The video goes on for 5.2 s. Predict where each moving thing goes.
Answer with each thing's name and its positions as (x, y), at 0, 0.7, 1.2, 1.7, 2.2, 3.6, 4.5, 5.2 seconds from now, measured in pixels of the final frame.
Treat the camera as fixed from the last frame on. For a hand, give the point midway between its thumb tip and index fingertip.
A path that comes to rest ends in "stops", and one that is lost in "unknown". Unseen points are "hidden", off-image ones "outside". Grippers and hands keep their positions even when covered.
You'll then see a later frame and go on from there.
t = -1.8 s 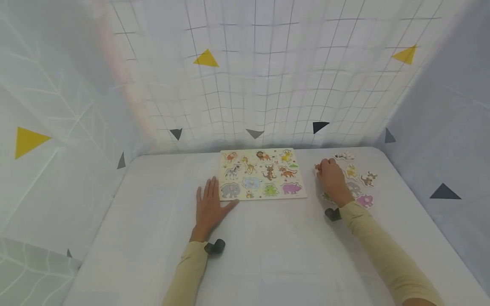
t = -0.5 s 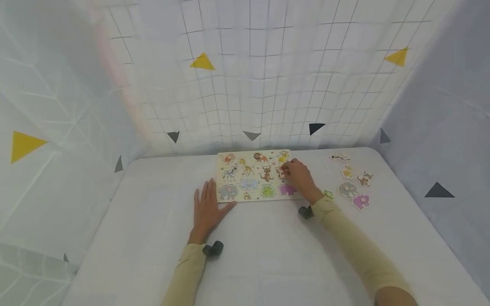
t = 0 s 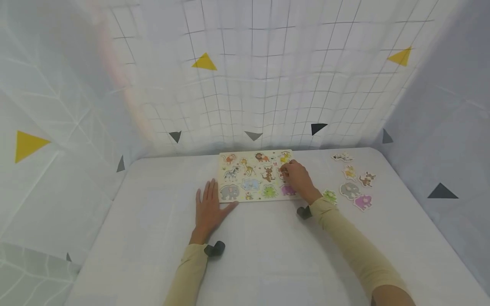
yellow animal puzzle piece: (349, 172) (349, 172) (349, 172) (349, 172) hidden hidden (315, 160) (295, 159)
right hand: (288, 172) (288, 172) (295, 169) (327, 164) (351, 171) (354, 169) (322, 160) (299, 159)

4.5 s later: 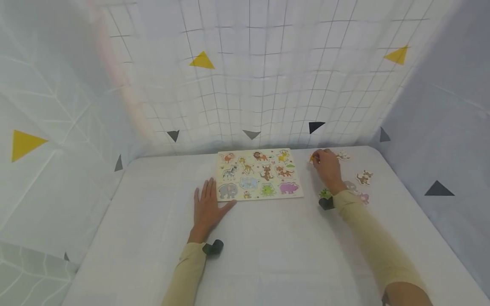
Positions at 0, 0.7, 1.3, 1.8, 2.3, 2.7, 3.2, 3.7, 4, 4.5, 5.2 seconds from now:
yellow animal puzzle piece: (313, 158) (293, 157) (287, 155) (285, 155) stops
right hand: (320, 158) (297, 157) (291, 155) (289, 154) (288, 154) (287, 155) (286, 157) (287, 156) (303, 153) (331, 156) (342, 158)

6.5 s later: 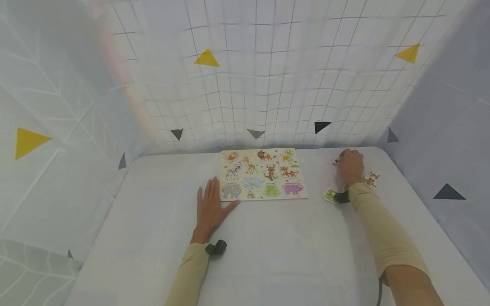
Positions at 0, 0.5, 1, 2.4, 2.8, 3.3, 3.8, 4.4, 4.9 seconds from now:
zebra puzzle piece: (338, 161) (328, 155) (316, 151) (275, 157) (260, 163) (243, 168) (233, 171) stops
right hand: (348, 157) (337, 153) (324, 154) (284, 157) (268, 161) (251, 167) (241, 167) stops

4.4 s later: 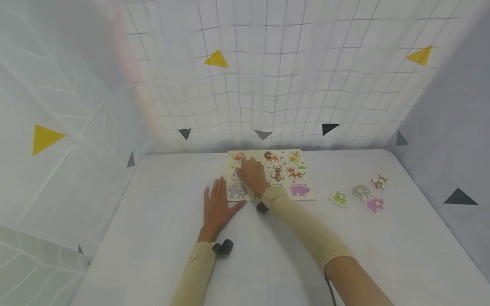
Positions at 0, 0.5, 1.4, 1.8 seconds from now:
right hand: (245, 165) (246, 166) (249, 171) (269, 163)

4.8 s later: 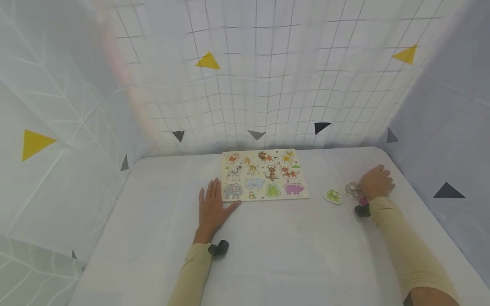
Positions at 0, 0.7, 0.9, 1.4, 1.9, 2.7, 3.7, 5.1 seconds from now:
brown kangaroo puzzle piece: hidden hidden (343, 165) (325, 158) (305, 159) (280, 165) (271, 172) (272, 172)
right hand: (379, 175) (363, 168) (354, 164) (332, 156) (311, 157) (287, 163) (276, 169) (281, 169)

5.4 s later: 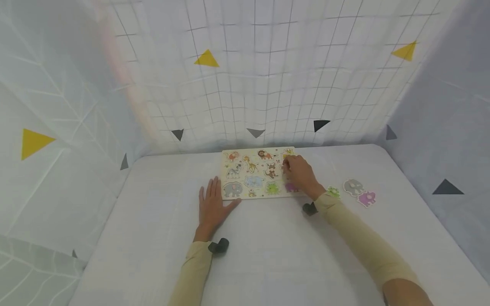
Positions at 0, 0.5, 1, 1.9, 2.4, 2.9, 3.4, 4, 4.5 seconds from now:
gray elephant puzzle piece: (353, 187) (353, 187) hidden hidden (347, 185) (343, 180) (326, 172) (313, 168) (298, 167)
right hand: (290, 165) (316, 167) (341, 174) (361, 183) (359, 184) (353, 177) (333, 171) (319, 169) (306, 168)

